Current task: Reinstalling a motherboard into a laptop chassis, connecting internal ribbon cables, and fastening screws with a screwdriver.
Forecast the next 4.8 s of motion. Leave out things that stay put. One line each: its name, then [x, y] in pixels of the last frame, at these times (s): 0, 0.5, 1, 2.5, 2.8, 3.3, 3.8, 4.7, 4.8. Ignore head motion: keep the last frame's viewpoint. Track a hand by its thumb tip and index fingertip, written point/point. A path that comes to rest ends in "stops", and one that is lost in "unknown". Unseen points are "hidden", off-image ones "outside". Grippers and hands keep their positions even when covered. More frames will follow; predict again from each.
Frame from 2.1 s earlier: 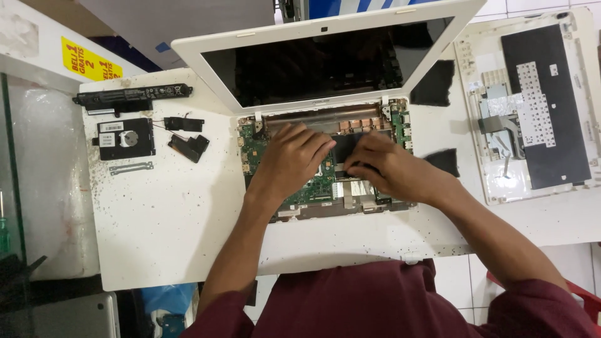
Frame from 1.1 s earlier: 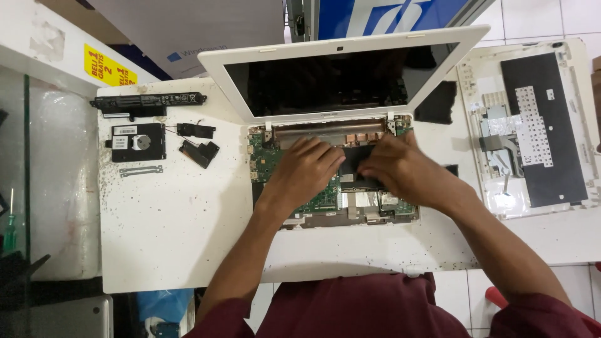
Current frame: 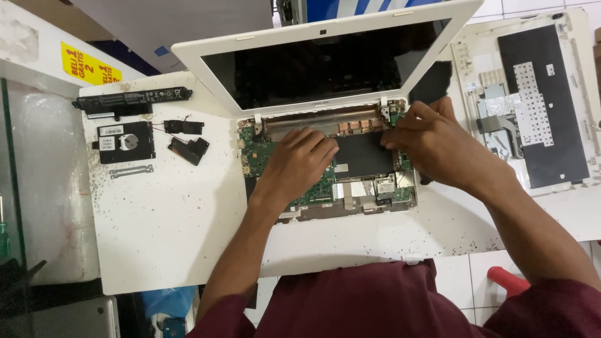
small black foam piece: [385, 144] [380, 153] [381, 161] [416, 129] [396, 126] [390, 122] [401, 114] [384, 129] [386, 133]
thin black antenna wire: hidden hidden hidden [373, 126] [357, 119] [359, 118] [363, 119] stops
left hand: [333, 151]/[333, 146] [333, 153]/[333, 146] [337, 152]/[332, 149] [353, 150]/[355, 137] [329, 131]/[328, 121] [332, 135]/[331, 125] [334, 137]/[329, 125] [338, 138]/[337, 128] [339, 137]/[336, 127]
right hand: [403, 148]/[386, 142] [400, 159]/[390, 161] [388, 166]/[383, 165] [415, 135]/[414, 123] [397, 129]/[398, 126] [392, 128]/[395, 129] [405, 121]/[401, 110] [388, 137]/[384, 130] [391, 143]/[389, 133]

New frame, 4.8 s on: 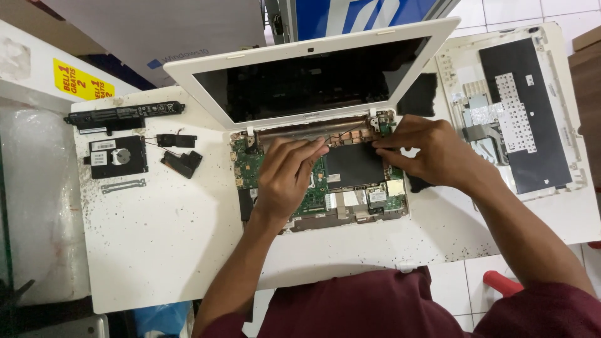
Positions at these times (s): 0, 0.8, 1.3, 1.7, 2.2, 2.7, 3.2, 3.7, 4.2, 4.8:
small black foam piece: [374, 145] [380, 154] [399, 135] [381, 140] [370, 147] [334, 154] [330, 148] [331, 148] [343, 159] [329, 185]
right hand: [379, 154]/[377, 145] [375, 162]/[379, 158] [396, 141]/[396, 133] [380, 143]/[379, 135] [369, 150]/[369, 145] [339, 166]/[343, 165] [338, 155]/[336, 155] [341, 155]/[336, 155] [355, 162]/[352, 166] [330, 185]/[329, 184]

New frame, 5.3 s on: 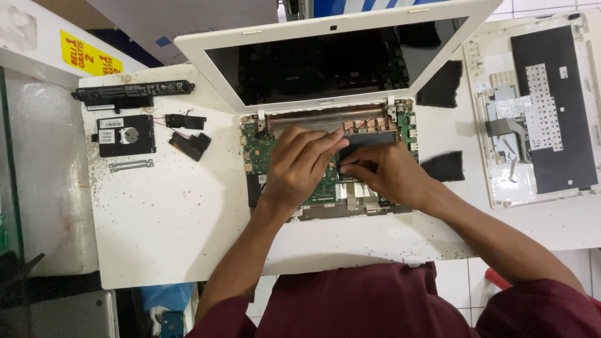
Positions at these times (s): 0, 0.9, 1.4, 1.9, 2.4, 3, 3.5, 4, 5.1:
small black foam piece: [341, 173] [360, 165] [352, 155] [362, 162] [390, 170] [403, 170] [430, 133] [402, 133] [383, 125]
thin black antenna wire: [365, 124] [364, 125] [369, 123] [368, 124] [370, 125] [372, 125] [377, 147] [383, 154] [373, 134]
left hand: [347, 140]/[344, 133] [349, 142]/[346, 136] [352, 143]/[349, 134] [348, 141]/[346, 135] [349, 142]/[347, 135] [349, 140]/[346, 134] [367, 168]/[352, 160] [381, 199]/[366, 194] [354, 153]/[343, 154]
right hand: [343, 170]/[341, 164] [364, 168]/[362, 157] [356, 160]/[351, 151] [365, 165]/[360, 160] [392, 176]/[388, 170] [405, 175]/[400, 167] [438, 135]/[435, 126] [404, 136]/[402, 129] [386, 130]/[381, 126]

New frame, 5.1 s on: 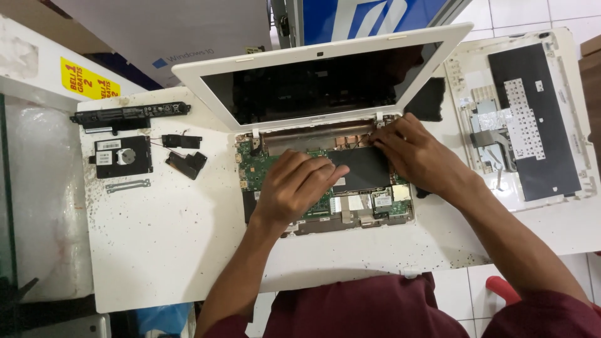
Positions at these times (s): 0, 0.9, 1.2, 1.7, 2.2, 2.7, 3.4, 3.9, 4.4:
small black foam piece: [372, 141] [377, 132] [380, 131] [372, 134] [370, 137] [373, 137] [376, 137] [365, 142] [355, 145]
thin black antenna wire: [362, 150] [355, 155] [357, 154] [351, 139] [352, 139] [350, 137] [353, 139] stops
left hand: [345, 169]/[334, 170] [343, 172]/[332, 173] [345, 173]/[334, 172] [334, 158]/[322, 157] [336, 156]/[323, 157] [336, 158]/[324, 159] stops
right hand: [375, 146]/[370, 141] [378, 138]/[377, 131] [381, 134]/[379, 127] [371, 134]/[373, 127] [369, 138]/[370, 132] [377, 134]/[373, 128] [376, 140]/[379, 133] [367, 147]/[367, 141] [355, 147]/[354, 143]

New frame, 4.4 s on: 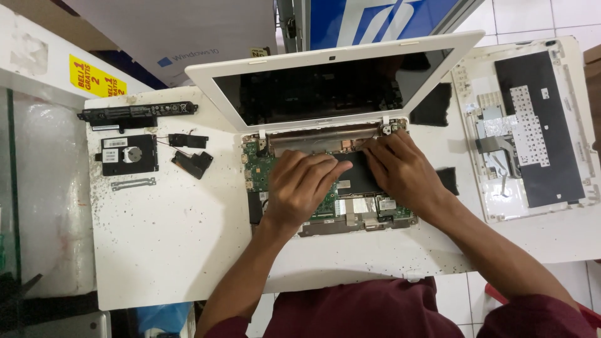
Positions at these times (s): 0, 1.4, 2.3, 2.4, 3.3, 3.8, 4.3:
right hand: [363, 151]/[362, 146] [368, 148]/[372, 143] [366, 152]/[365, 147] [367, 150]/[368, 146] [369, 151]/[371, 147] stops

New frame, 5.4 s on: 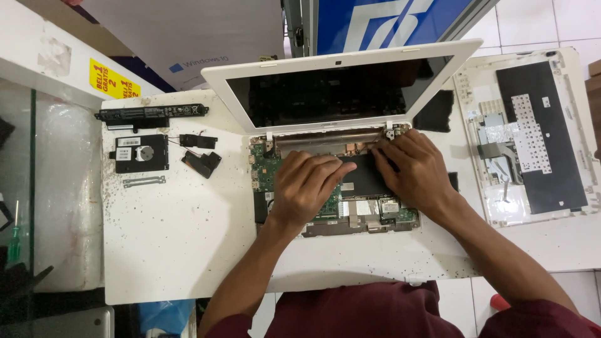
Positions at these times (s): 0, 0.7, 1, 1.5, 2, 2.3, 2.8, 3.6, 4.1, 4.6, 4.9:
right hand: [372, 150]/[375, 147] [366, 158]/[368, 156] [372, 155]/[375, 151] [363, 159]/[369, 157] [364, 159]/[367, 158] [370, 156]/[372, 154] [372, 153]/[376, 151] stops

